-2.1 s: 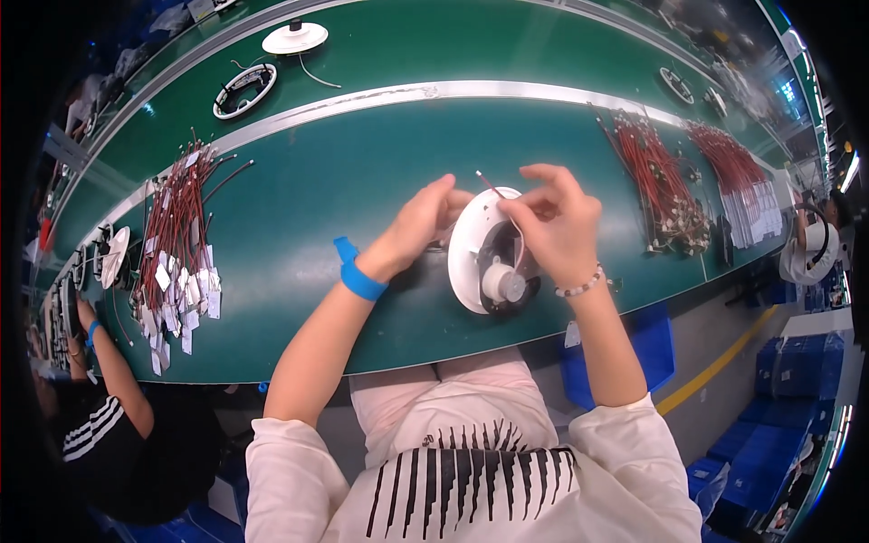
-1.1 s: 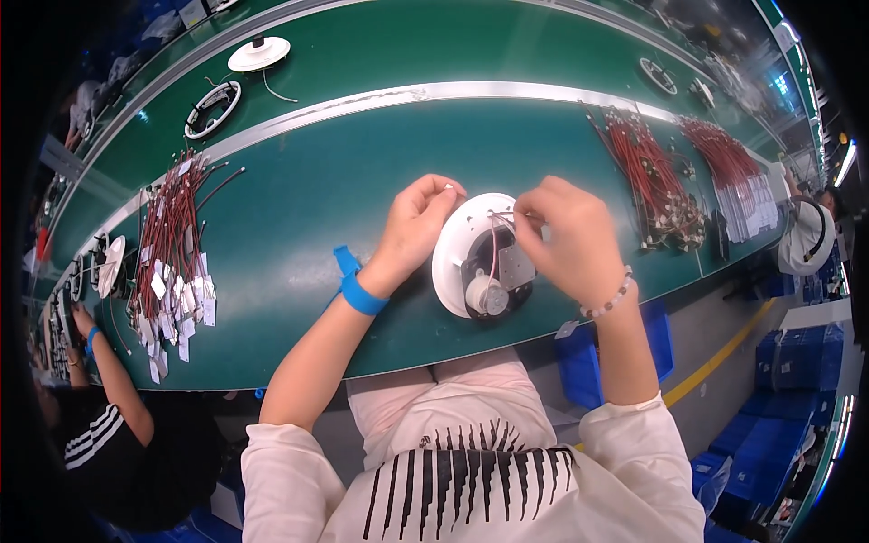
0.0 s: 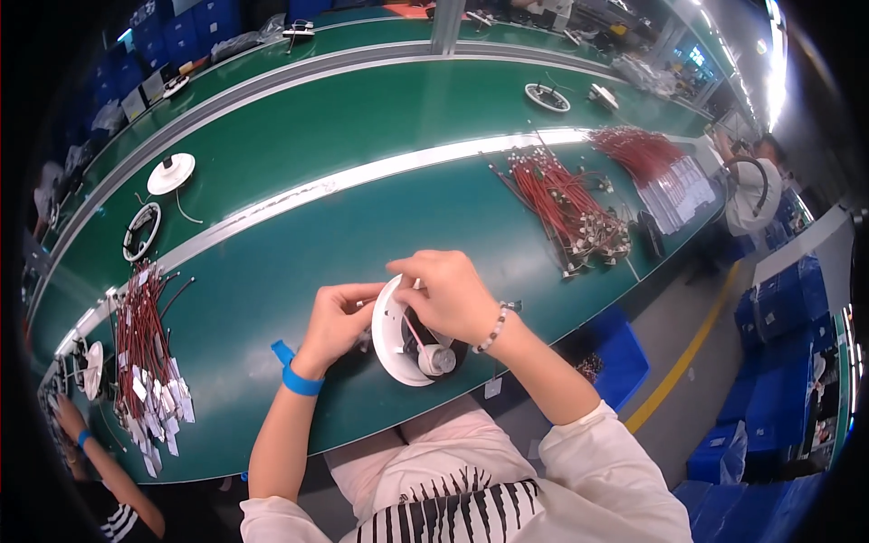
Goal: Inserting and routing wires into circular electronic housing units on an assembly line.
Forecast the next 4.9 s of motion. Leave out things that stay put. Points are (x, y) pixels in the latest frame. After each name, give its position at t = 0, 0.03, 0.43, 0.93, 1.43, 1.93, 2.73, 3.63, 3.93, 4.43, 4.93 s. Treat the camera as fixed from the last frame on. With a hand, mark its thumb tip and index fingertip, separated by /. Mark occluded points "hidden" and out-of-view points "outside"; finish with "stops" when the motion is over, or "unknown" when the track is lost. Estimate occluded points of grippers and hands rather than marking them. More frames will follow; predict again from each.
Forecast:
round white housing with black motor assembly: (414, 333) (416, 331) (418, 319) (401, 340) (406, 326) (399, 335) (204, 350) (121, 299) (106, 314) stops
round white housing with black motor assembly: (171, 174) (171, 174) (171, 174) (171, 174) (171, 174) (171, 174) (171, 174) (171, 174) (87, 201) (95, 173) (207, 141)
red wire with white tag: (505, 310) (507, 309) (468, 322) (324, 303) (280, 340) (280, 340) hidden hidden hidden hidden hidden
left hand: (382, 298)/(390, 285) (383, 300)/(391, 288) (376, 294)/(380, 290) (269, 305)/(273, 308) (353, 314)/(352, 276) (363, 301)/(380, 285) (213, 339)/(201, 348) (131, 299)/(116, 298) (125, 233)/(124, 230) (116, 215)/(113, 216) (163, 172)/(174, 172)
right hand: (407, 289)/(396, 272) (404, 289)/(394, 271) (406, 258)/(400, 260) (403, 282)/(390, 289) (473, 315)/(466, 298) (420, 300)/(416, 297) (412, 273)/(405, 255) (428, 265)/(425, 267) (434, 272)/(430, 269) (425, 269)/(420, 267) (382, 291)/(379, 247)

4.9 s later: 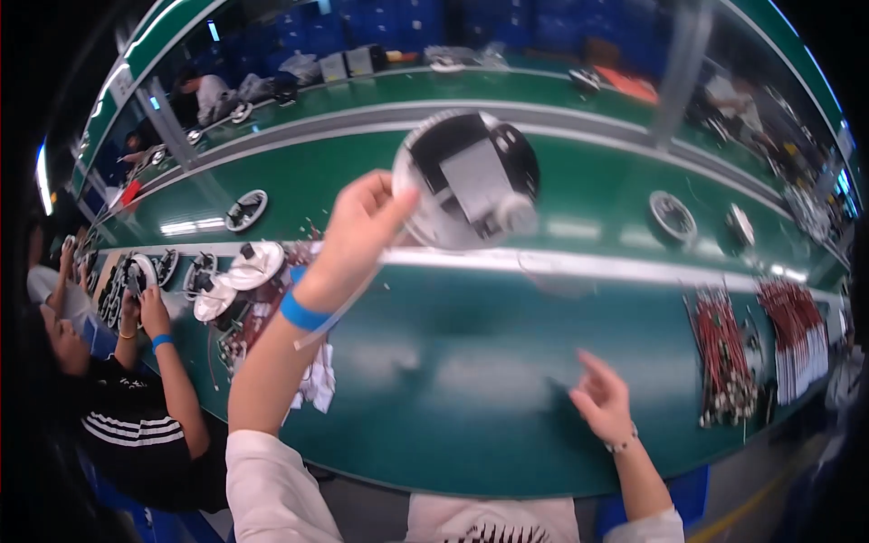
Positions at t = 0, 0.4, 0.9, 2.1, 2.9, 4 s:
round white housing with black motor assembly: (466, 179) (545, 397) (551, 413) (557, 416) (554, 410) (561, 396)
left hand: (412, 192)/(419, 193) (506, 403)/(510, 396) (532, 414)/(534, 398) (542, 412)/(544, 398) (541, 405)/(544, 394) (528, 412)/(539, 408)
right hand: (570, 394)/(583, 354) (580, 440)/(594, 420) (547, 445)/(544, 432) (582, 438)/(582, 436) (563, 434)/(566, 430) (570, 376)/(569, 358)

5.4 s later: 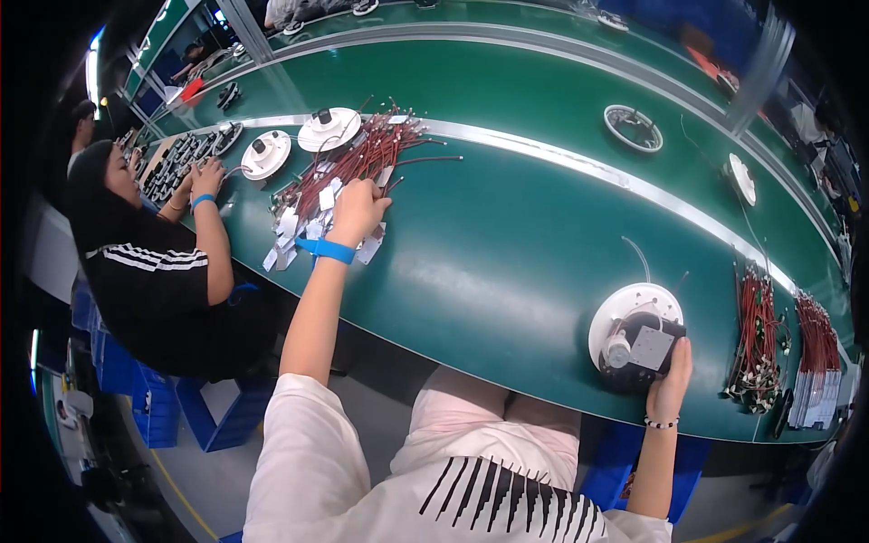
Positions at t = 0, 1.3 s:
round white housing with black motor assembly: (637, 337) (594, 322)
red wire with white tag: (386, 190) (455, 167)
left hand: (387, 199)/(376, 194) (323, 106)/(343, 116)
right hand: (687, 341)/(673, 327) (742, 330)/(744, 332)

